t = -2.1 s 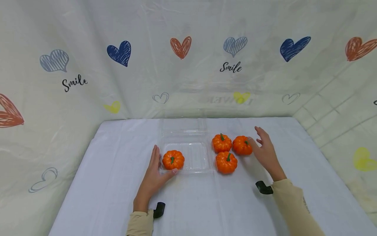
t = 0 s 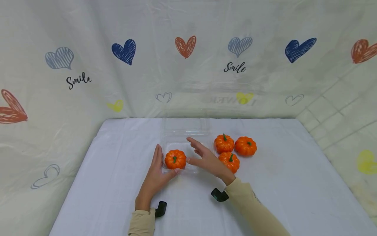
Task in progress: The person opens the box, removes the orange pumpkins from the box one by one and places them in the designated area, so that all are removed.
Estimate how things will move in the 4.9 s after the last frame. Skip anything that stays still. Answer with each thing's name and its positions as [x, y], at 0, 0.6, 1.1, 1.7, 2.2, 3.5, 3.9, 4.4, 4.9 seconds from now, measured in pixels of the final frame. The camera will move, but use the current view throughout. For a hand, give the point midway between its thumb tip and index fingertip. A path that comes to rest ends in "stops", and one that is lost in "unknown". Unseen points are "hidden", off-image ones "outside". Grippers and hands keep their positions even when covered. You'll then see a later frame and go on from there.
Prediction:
small orange pumpkin: [176, 160] [176, 160] [175, 159] [178, 159] [180, 154] [204, 147] [214, 146] [227, 145] [241, 147]
right hand: [192, 148] [181, 155] [181, 157] [183, 157] [185, 152] [212, 146] [223, 145] [237, 144] [250, 145]

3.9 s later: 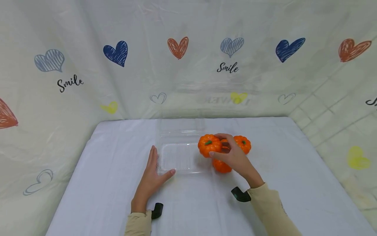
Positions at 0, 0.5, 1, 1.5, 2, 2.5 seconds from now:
small orange pumpkin: [209, 146] [222, 144] [235, 146] [243, 153] [248, 160] [247, 165]
right hand: [218, 145] [232, 143] [244, 144] [252, 151] [256, 159] [254, 163]

